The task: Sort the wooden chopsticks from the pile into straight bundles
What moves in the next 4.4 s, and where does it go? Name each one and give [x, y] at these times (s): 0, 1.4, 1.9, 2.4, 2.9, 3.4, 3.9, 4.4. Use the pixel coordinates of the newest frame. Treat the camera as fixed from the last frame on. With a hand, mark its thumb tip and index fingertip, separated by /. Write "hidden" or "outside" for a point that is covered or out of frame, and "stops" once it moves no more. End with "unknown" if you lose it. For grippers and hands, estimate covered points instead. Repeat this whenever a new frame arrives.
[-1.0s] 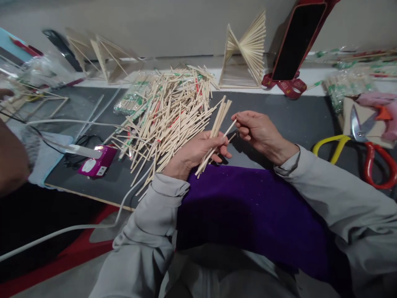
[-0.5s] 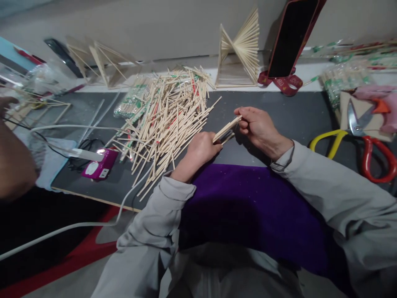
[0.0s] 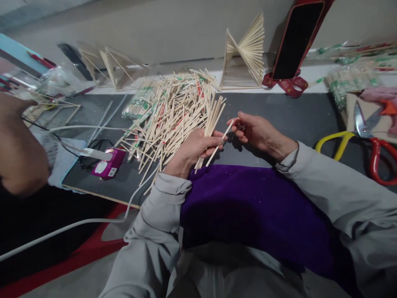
bundle of wooden chopsticks: [209, 134] [211, 138] [214, 140] [194, 129] [193, 129] [173, 124] [223, 154] [224, 156]
wooden chopstick: [220, 143] [222, 149] [223, 153] [208, 130] [207, 129] hidden hidden hidden
left hand: [224, 141]/[224, 141] [227, 141]/[231, 145] [230, 144]/[233, 149] [207, 119]/[207, 127] [209, 118]/[206, 127] [179, 106]/[183, 119] [241, 148]/[238, 158] [245, 153]/[235, 163]
right hand: [236, 114]/[230, 125] [233, 125]/[230, 130] [232, 132]/[232, 133] [228, 148]/[227, 147] [218, 147]/[226, 151] [220, 147]/[228, 152] [224, 131]/[225, 133] [216, 108]/[218, 111]

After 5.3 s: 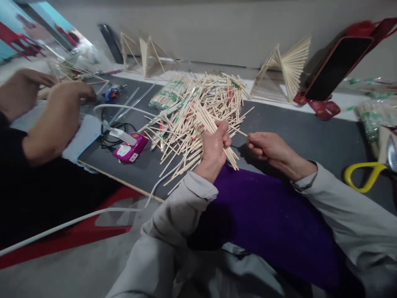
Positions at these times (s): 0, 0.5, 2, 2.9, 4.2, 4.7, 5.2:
bundle of wooden chopsticks: [217, 137] [214, 135] [237, 148] [239, 148] [238, 149] [241, 150] [242, 147]
wooden chopstick: [234, 129] [228, 132] [245, 154] [243, 161] [243, 160] [246, 164] [249, 161]
left hand: [230, 119]/[223, 125] [230, 121]/[222, 126] [256, 149]/[249, 151] [257, 145]/[257, 150] [255, 144]/[256, 149] [257, 149]/[256, 153] [263, 146]/[262, 153]
right hand: [245, 135]/[251, 146] [240, 154]/[242, 161] [264, 125]/[257, 123] [256, 135]/[257, 137] [258, 131]/[255, 135] [255, 135]/[253, 136] [256, 137]/[259, 141]

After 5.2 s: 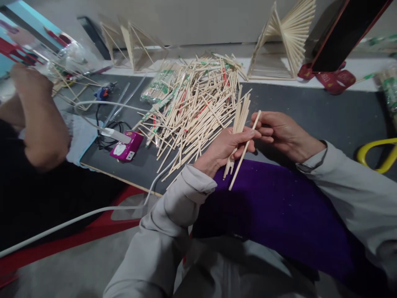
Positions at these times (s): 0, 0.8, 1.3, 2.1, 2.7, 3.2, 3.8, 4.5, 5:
bundle of wooden chopsticks: [237, 135] [232, 139] [230, 136] [177, 160] [180, 165] [188, 135] [192, 140] [227, 130] [220, 128]
wooden chopstick: [245, 150] [238, 146] [237, 134] hidden hidden hidden hidden hidden hidden
left hand: [259, 132]/[258, 140] [250, 129]/[254, 134] [244, 118]/[244, 126] [194, 161]/[195, 163] [184, 165]/[181, 167] [186, 139]/[187, 137] [202, 143]/[198, 145] [254, 120]/[246, 126] [240, 116]/[232, 121]
right hand: [251, 122]/[255, 126] [255, 116]/[253, 115] [256, 117]/[256, 118] [243, 133]/[242, 139] [240, 134]/[241, 142] [241, 136]/[241, 142] [241, 136]/[241, 142] [248, 118]/[247, 135] [244, 138]/[241, 143]

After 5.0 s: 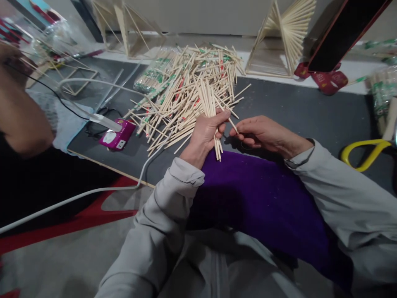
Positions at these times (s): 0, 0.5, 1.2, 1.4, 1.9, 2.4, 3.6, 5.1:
bundle of wooden chopsticks: [212, 121] [213, 117] [211, 114] [214, 115] [207, 120] [205, 114] [207, 120] [211, 122]
wooden chopstick: [226, 114] [228, 114] [227, 104] [231, 111] [221, 110] [222, 109] [218, 112] [223, 116]
left hand: [233, 110]/[224, 115] [239, 108]/[226, 116] [242, 113]/[232, 117] [245, 116]/[235, 119] [228, 99]/[222, 113] [231, 100]/[222, 111] [225, 104]/[218, 112] [235, 108]/[225, 118]

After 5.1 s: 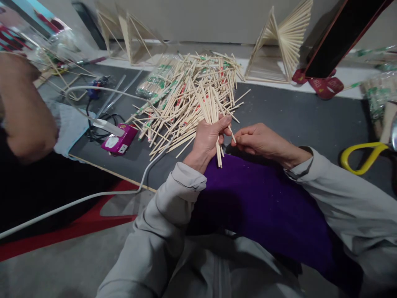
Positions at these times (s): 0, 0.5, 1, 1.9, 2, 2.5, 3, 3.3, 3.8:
bundle of wooden chopsticks: [213, 127] [210, 124] [215, 130] [234, 141] [234, 141] [210, 131] [208, 129] [204, 125] [205, 128]
wooden chopstick: [225, 121] [223, 116] [226, 122] [241, 143] [240, 143] hidden hidden hidden hidden
wooden chopstick: hidden hidden hidden hidden hidden [226, 112] [229, 108] [218, 118] [216, 122]
left hand: [237, 113]/[227, 122] [227, 107]/[225, 116] [237, 122]/[235, 115] [253, 138]/[248, 145] [254, 140]/[250, 143] [220, 111]/[222, 116] [216, 109]/[219, 111] [216, 107]/[218, 108] [219, 111]/[221, 112]
right hand: [237, 143]/[234, 147] [234, 144]/[233, 147] [247, 126]/[248, 131] [245, 116]/[249, 124] [245, 117]/[249, 127] [241, 110]/[240, 115] [232, 124]/[240, 129] [223, 139]/[230, 143] [231, 128]/[239, 134]

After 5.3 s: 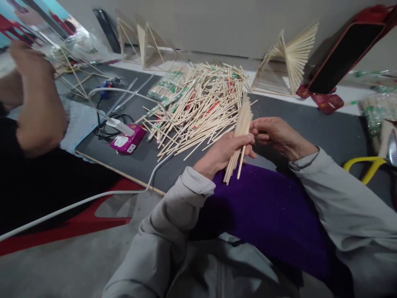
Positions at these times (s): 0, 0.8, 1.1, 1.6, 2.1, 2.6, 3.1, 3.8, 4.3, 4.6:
bundle of wooden chopsticks: [239, 141] [221, 135] [220, 135] [210, 123] [206, 117] [206, 120] [205, 113] [186, 112] [202, 121] [205, 117]
wooden chopstick: hidden [239, 93] [240, 113] [224, 118] [224, 118] [223, 122] [225, 120] [202, 110] [222, 115] [223, 109]
left hand: [253, 138]/[250, 145] [233, 125]/[230, 123] [232, 124]/[233, 122] [225, 110]/[225, 111] [222, 103]/[221, 105] [225, 107]/[221, 106] [223, 107]/[222, 104] [194, 94]/[199, 97] [208, 103]/[218, 114] [210, 103]/[218, 109]
right hand: [249, 129]/[253, 132] [240, 108]/[246, 107] [245, 134]/[247, 137] [233, 146]/[234, 153] [234, 147]/[233, 152] [234, 152]/[234, 155] [235, 154]/[239, 159] [250, 134]/[257, 137] [245, 137]/[240, 137] [240, 143]/[246, 148]

